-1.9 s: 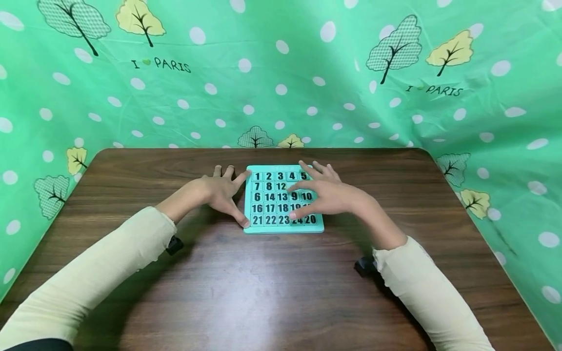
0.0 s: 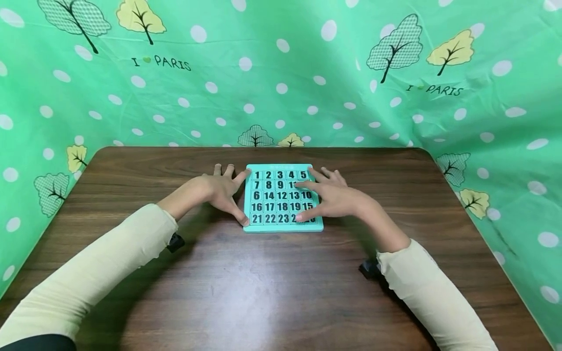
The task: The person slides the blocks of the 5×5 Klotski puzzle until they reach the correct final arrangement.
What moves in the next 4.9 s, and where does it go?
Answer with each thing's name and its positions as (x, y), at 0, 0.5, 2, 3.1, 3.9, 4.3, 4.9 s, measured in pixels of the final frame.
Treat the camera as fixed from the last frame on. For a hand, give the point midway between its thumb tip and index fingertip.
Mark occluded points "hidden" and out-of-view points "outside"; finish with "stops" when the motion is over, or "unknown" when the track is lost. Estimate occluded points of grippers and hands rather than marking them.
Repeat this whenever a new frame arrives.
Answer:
number 10 tile: (306, 196) (305, 185) hidden hidden (304, 185) stops
number 11 tile: (293, 185) (285, 195) stops
number 15 tile: (307, 207) (307, 207) (307, 207) (307, 207) (307, 207) (307, 207) (305, 196)
right hand: (307, 200) (311, 202) (266, 199) (291, 201) (322, 212) (314, 213) (303, 214)

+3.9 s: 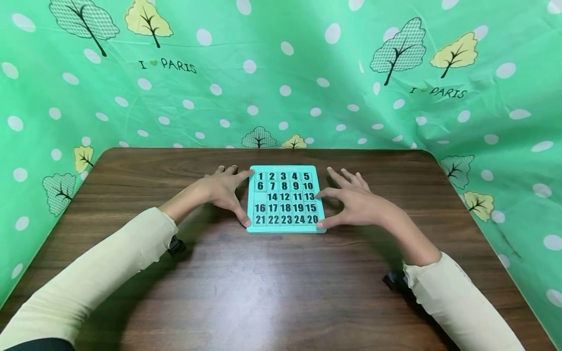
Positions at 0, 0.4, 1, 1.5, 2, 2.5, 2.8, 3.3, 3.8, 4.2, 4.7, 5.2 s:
number 11 tile: (298, 197) (298, 197) (298, 197) (298, 197) (298, 197) (298, 197) (283, 196) (273, 196) (273, 196) (273, 196) (273, 196) (261, 197)
number 12 tile: (285, 197) (285, 197) (285, 197) (285, 197) (285, 197) (285, 197) (269, 196) (260, 196) (260, 196) (260, 197) (260, 207) (260, 207)
number 13 tile: (309, 197) (298, 197) stops
number 14 tile: (273, 197) (273, 197) (273, 197) (273, 197) (273, 197) (260, 208) (260, 208) (260, 208) (261, 207) (272, 207) stops
number 16 tile: (260, 208) (260, 208) (260, 208) (258, 208) (278, 207) stops
number 17 tile: (273, 208) (273, 208) (273, 208) (273, 208) (273, 208) (273, 208) (273, 208) (284, 203) hidden hidden hidden (285, 196)
right hand: (325, 213) (317, 215) (306, 215) (267, 225) (276, 210) (279, 224) (293, 215) (296, 220) (274, 227) (276, 216) (281, 213) (282, 219)

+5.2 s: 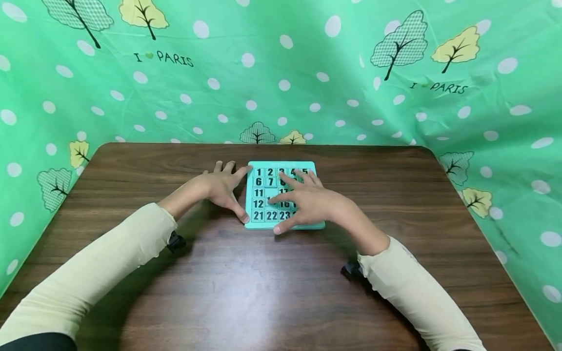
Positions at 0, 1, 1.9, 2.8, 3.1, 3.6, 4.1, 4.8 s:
number 11 tile: (259, 193) (259, 202) (259, 204) (259, 204) (259, 204) (259, 204) (259, 204) (257, 195)
number 12 tile: (258, 204) hidden (271, 199) (271, 194) (274, 194) hidden hidden hidden
number 14 tile: (271, 202) (262, 194) (262, 194) (262, 194) (262, 194) (262, 194) (270, 205) (270, 205)
number 16 tile: (284, 204) (284, 204) (284, 204) (284, 204) (284, 204) (284, 204) (268, 204) (259, 205)
number 17 tile: (284, 192) (284, 192) (284, 192) (285, 204) stops
right hand: (280, 216) (269, 220) (281, 217) (292, 217) (278, 210) (270, 210) (269, 220) (270, 217)

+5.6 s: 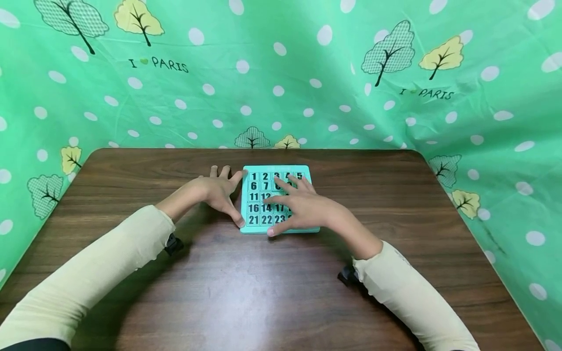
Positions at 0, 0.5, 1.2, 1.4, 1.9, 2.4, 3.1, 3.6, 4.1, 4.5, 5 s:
number 13 tile: hidden (281, 196) (278, 197) (278, 197) hidden hidden (278, 196) (269, 195) stops
number 14 tile: (266, 208) (266, 208) (266, 208) (266, 208) (266, 208) (266, 208) (266, 208) (282, 206) (281, 195) stops
number 18 tile: (292, 208) (292, 208) (292, 207) (291, 204) hidden hidden hidden hidden (291, 196) stops
number 19 tile: hidden (304, 208) (304, 208) (304, 208) (304, 208) (304, 208) (304, 208) (304, 208) (304, 208) (304, 208) (292, 208)
right hand: (277, 216) (297, 214) (305, 223) (302, 220) (261, 228) (270, 215) (289, 211) (285, 220) (304, 216) (323, 219) (313, 223)

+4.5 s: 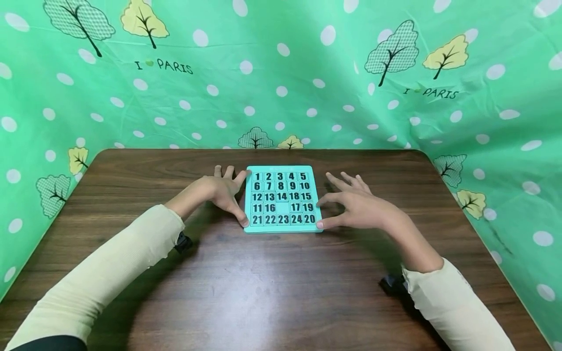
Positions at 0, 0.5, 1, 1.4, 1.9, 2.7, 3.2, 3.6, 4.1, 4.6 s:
number 11 tile: (257, 208) (257, 208) (257, 208) (257, 208) (257, 208) (258, 196) stops
number 12 tile: (257, 197) (257, 197) (257, 197) (257, 197) (257, 195) (267, 196) stops
number 18 tile: (294, 196) (294, 196) (294, 196) (294, 196) hidden hidden (285, 206) stops
number 19 tile: (308, 208) (295, 208) stops
number 20 tile: (309, 219) (309, 219) (309, 219) (309, 219) (309, 219) (309, 219) (309, 219) (309, 219) (309, 219) (306, 207)
right hand: (326, 219) (316, 222) (313, 221) (303, 208) (266, 212) (269, 215) (305, 220) (324, 221) (318, 230) (322, 230)

